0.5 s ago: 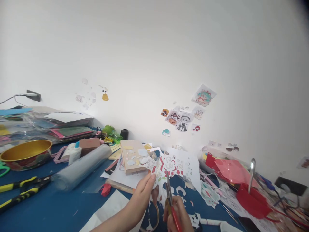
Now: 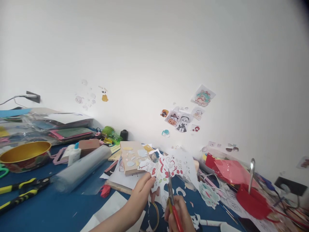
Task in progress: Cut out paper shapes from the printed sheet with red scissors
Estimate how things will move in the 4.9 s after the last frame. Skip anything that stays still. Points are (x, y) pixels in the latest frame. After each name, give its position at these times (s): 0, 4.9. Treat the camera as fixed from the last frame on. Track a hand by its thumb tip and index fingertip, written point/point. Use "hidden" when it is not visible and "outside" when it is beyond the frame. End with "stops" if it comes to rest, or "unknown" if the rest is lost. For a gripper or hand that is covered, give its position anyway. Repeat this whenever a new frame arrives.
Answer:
white sheet printed with red shapes: (173, 169) (175, 181)

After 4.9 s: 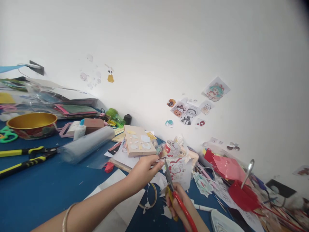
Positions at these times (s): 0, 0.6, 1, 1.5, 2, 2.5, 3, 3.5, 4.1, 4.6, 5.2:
white sheet printed with red shapes: (178, 168) (179, 163) (179, 164) (179, 165) (178, 167) (178, 168) (177, 167) (172, 165) (169, 166) (168, 164) (167, 163)
left hand: (164, 161)/(159, 170) (163, 163)/(159, 172) (163, 164)/(157, 172) (165, 167)/(161, 176) (165, 169)/(161, 179) (165, 167)/(158, 177) (171, 165)/(163, 180) (170, 169)/(163, 181) (163, 167)/(160, 176) (166, 170)/(160, 180) (168, 171)/(164, 184)

